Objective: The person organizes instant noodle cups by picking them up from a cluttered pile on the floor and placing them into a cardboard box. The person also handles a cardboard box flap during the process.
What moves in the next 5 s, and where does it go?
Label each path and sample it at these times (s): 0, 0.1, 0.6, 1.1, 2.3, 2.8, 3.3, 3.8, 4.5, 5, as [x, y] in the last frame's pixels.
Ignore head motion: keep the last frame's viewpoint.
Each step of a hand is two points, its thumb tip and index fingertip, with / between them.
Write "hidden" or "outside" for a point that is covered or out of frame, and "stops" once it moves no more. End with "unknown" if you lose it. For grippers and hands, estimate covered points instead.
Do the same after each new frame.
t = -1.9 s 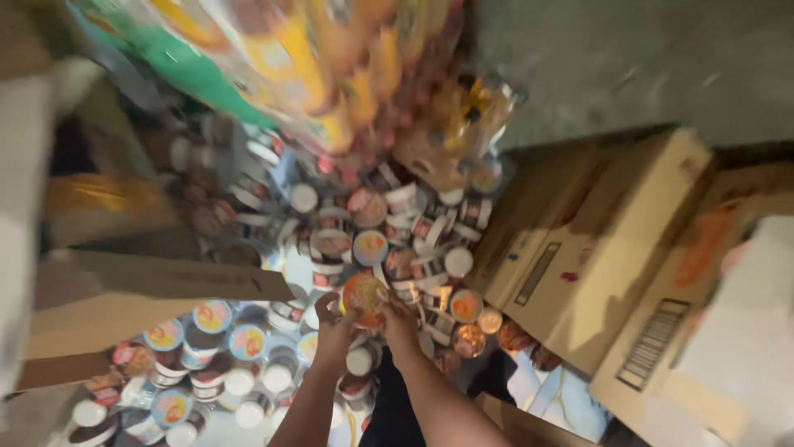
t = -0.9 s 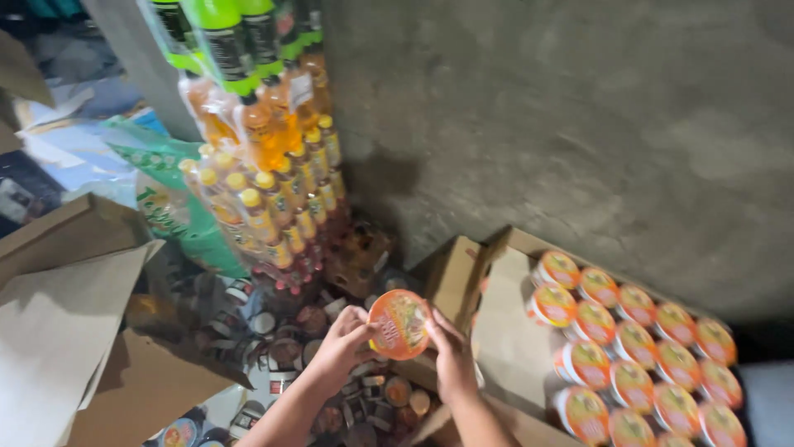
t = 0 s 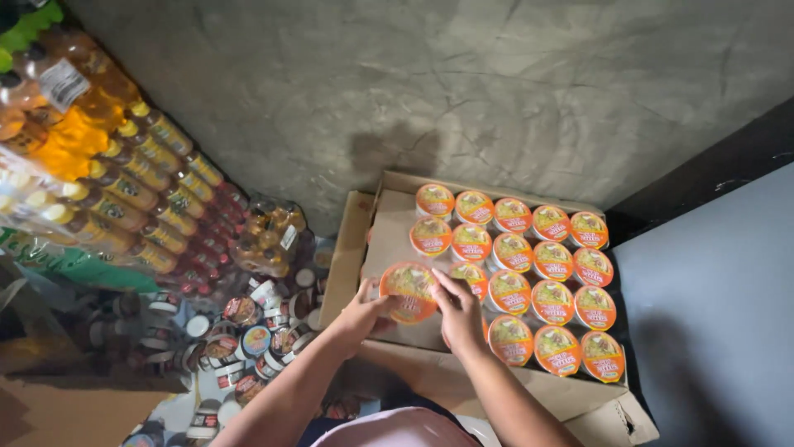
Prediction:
orange-lidded noodle cup: [409, 292] [422, 294] [429, 272] [431, 273] [457, 262] [454, 284] stops
left hand: [398, 299]/[391, 282] [415, 294]/[402, 282] [428, 272]/[412, 268] [429, 276]/[420, 263] [434, 280]/[420, 260] [348, 334]/[350, 332] [302, 384]/[305, 378] [341, 389]/[342, 382] [363, 433]/[360, 421] [343, 407]/[337, 395]
right hand: [435, 288]/[433, 272] [450, 288]/[449, 273] [456, 302]/[454, 262] [455, 296]/[453, 260] [447, 292]/[449, 259] [349, 352]/[342, 327] [308, 385]/[307, 372] [371, 388]/[373, 382] [395, 382]/[401, 374] [366, 369]/[374, 366]

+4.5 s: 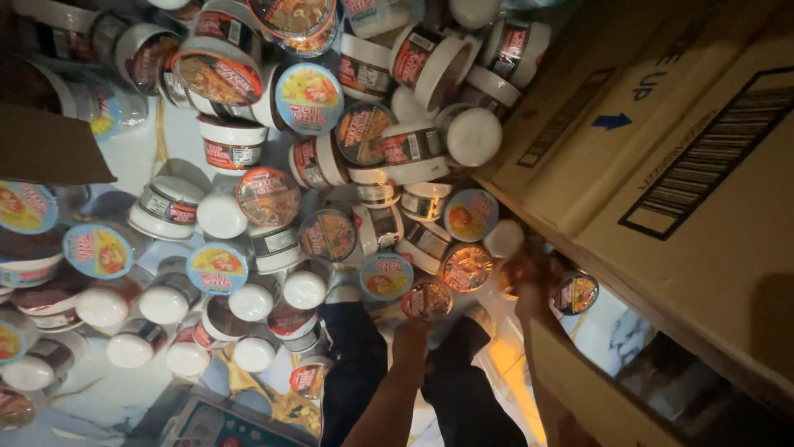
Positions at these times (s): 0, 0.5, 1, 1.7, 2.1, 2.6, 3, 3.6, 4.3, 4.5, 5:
orange-lidded noodle cup: hidden hidden hidden hidden [318, 226] [179, 292] hidden hidden hidden hidden hidden
left hand: [432, 345]/[429, 322] [402, 295]/[394, 272] [326, 275]/[316, 266] [380, 220]/[396, 194] [317, 233]/[299, 197] [71, 252]/[169, 207] unknown
right hand: [502, 267]/[514, 256] [468, 242]/[474, 235] [419, 218]/[407, 196] [407, 287]/[407, 267] [379, 295]/[374, 274] [288, 304]/[278, 242] unknown

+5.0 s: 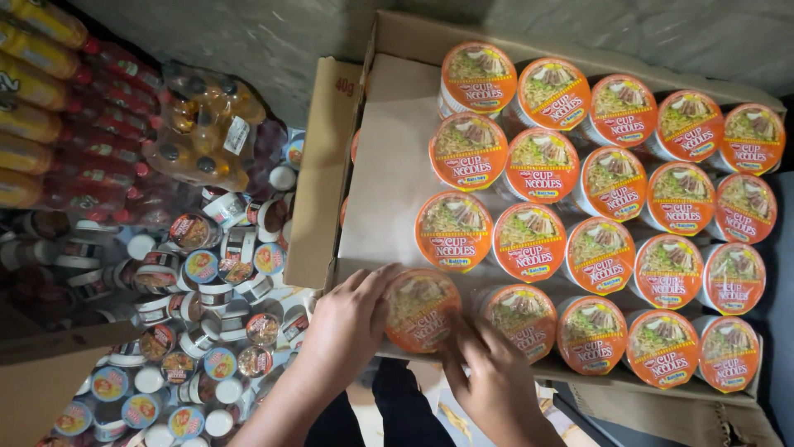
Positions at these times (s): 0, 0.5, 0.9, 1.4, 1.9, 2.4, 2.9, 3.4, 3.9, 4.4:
orange-lidded noodle cup: [421, 310] [424, 312] [434, 313] [425, 323] [341, 388] hidden hidden hidden hidden hidden
left hand: [385, 302]/[396, 264] [394, 315]/[407, 278] [411, 323]/[414, 290] [399, 337]/[402, 297] [267, 415]/[254, 401] outside [177, 420]/[178, 412] [213, 416]/[203, 418] [195, 435]/outside [184, 386]/[157, 401]
right hand: [446, 349]/[455, 315] [444, 350]/[453, 325] [445, 350]/[449, 321] [435, 359]/[445, 341] [293, 431]/[276, 406] outside [183, 424]/[175, 411] [227, 397]/[218, 388] [222, 384]/[211, 369] [157, 366]/[157, 362]

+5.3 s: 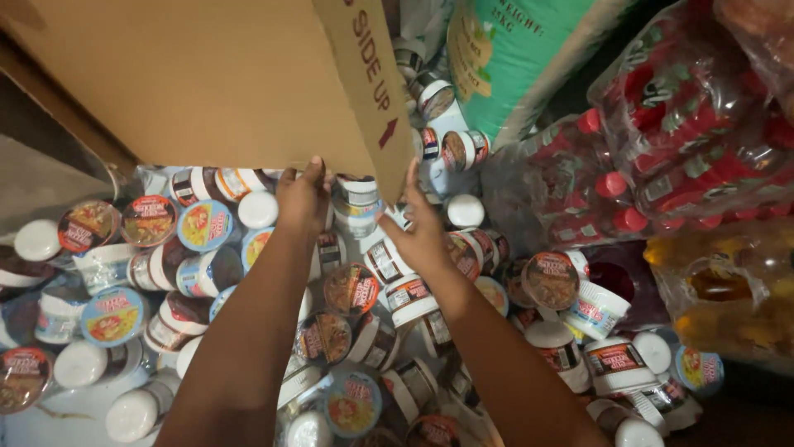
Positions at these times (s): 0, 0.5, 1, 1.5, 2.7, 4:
large cardboard box with flap: [223, 87] [236, 80] [245, 111] stops
left hand: [317, 158]/[312, 153] [309, 157]/[303, 150] [331, 242]/[303, 203] [384, 326]/[389, 317] [466, 192]/[448, 167] [453, 120]/[431, 112]
right hand: [378, 214]/[419, 158] [389, 227]/[403, 189] [385, 299]/[382, 255] [426, 321]/[423, 298] [458, 303]/[472, 271] [467, 278]/[473, 258]

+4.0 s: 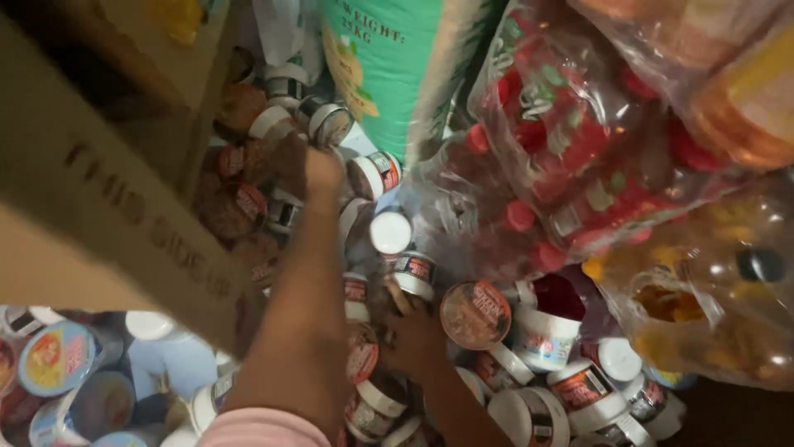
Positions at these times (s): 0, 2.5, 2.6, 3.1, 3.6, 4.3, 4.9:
orange-lidded noodle cup: hidden [332, 193] [332, 191] [357, 214] [379, 298] [480, 403] outside
orange-lidded noodle cup: hidden [311, 151] [307, 152] [308, 196] [310, 254] [407, 386] hidden
left hand: [313, 152]/[285, 150] [330, 161]/[298, 139] [335, 162]/[299, 139] [361, 177]/[351, 184] [386, 261]/[353, 237] [401, 372]/[402, 353] outside/[492, 414]
right hand: [375, 346]/[378, 316] [354, 416]/[359, 355] [353, 362]/[358, 304] [372, 344]/[390, 269] [371, 325]/[404, 265] [486, 400]/[476, 380] [553, 430]/[516, 404]

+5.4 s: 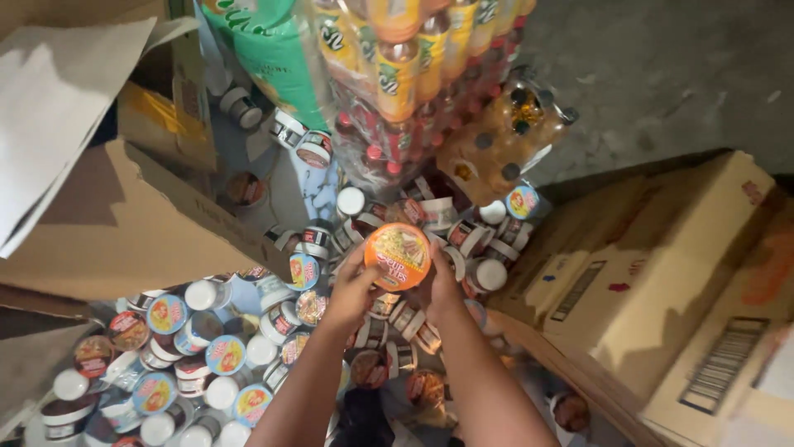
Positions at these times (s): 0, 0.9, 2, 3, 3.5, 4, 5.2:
orange-lidded noodle cup: [397, 256] [575, 303] hidden outside outside outside outside
left hand: [381, 270]/[377, 242] [531, 287]/[512, 261] unknown
right hand: [441, 244]/[409, 242] [642, 337]/[611, 256] unknown

